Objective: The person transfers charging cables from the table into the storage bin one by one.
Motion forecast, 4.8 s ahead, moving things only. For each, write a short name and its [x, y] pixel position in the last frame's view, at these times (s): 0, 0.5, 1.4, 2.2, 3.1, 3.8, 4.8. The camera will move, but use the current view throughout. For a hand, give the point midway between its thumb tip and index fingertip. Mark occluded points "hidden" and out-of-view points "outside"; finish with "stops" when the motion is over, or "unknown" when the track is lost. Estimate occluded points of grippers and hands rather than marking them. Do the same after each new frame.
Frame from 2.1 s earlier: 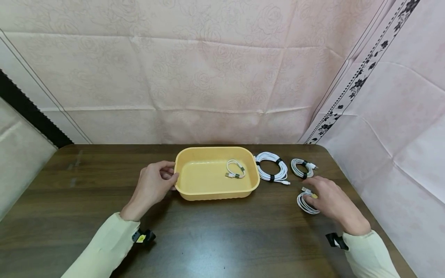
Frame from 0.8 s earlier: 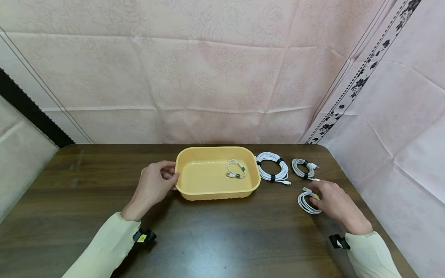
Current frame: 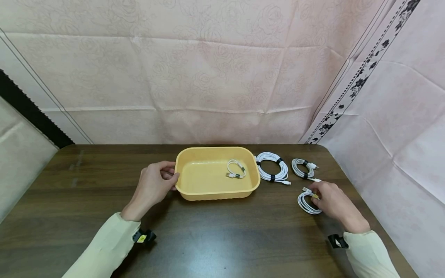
small coiled white cable with yellow tie: [309, 202] [310, 202] [310, 202] [310, 200] [308, 196] [306, 193] [302, 188]
right hand: [309, 196] [310, 195] [312, 194] [311, 192] [309, 187] [307, 184] [301, 179]

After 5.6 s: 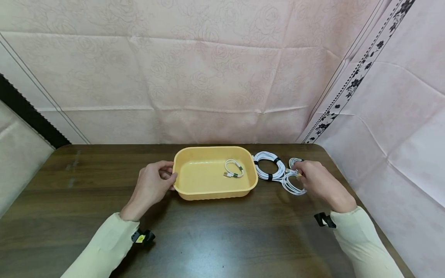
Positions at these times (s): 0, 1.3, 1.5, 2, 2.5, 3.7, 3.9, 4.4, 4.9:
small coiled white cable with yellow tie: [294, 182] [287, 177] [284, 176] [280, 175] [277, 173] [268, 168] [266, 168] [260, 168] [256, 168]
right hand: [293, 175] [286, 167] [284, 166] [280, 166] [277, 164] [268, 158] [265, 158] [259, 158] [256, 158]

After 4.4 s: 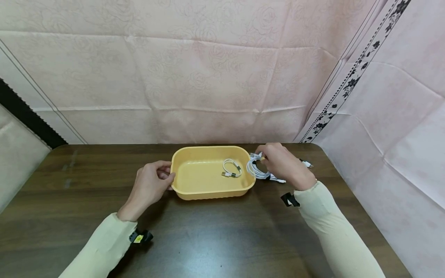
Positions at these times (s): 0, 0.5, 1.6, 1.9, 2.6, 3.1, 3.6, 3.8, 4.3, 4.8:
small coiled white cable with yellow tie: [258, 168] [254, 167] [244, 169] [242, 169] [238, 173] [236, 176] [235, 179] stops
right hand: [257, 157] [253, 158] [244, 159] [242, 160] [237, 163] [236, 166] [235, 171] [234, 174] [234, 176] [233, 177]

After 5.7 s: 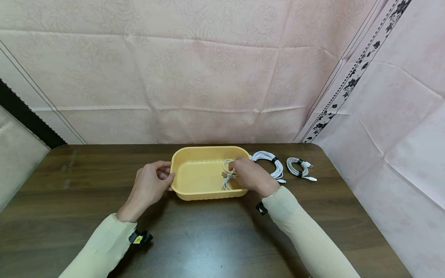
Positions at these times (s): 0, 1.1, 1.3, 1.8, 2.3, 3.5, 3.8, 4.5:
right hand: [233, 176] [231, 174] [232, 174] [234, 172] [234, 171] [239, 168] [242, 166] [247, 163]

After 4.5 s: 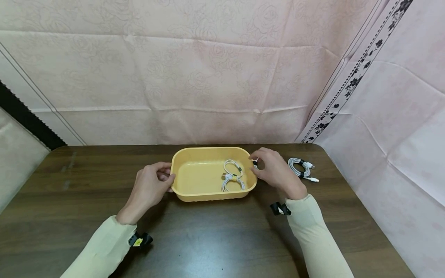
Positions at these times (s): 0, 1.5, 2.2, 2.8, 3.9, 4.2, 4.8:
right hand: [248, 164] [257, 167] [257, 169] [256, 171] stops

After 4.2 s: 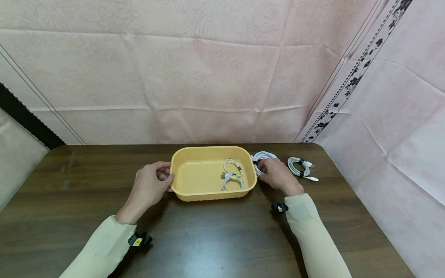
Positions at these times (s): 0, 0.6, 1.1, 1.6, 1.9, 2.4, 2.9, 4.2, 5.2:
large coiled white cable with black ties: [268, 166] [268, 166] [267, 165] [268, 163] [268, 162] [269, 160] [269, 157] [270, 154] [269, 151]
right hand: [257, 173] [257, 173] [257, 172] [258, 171] [258, 169] [259, 167] [260, 167] [261, 164] [260, 160]

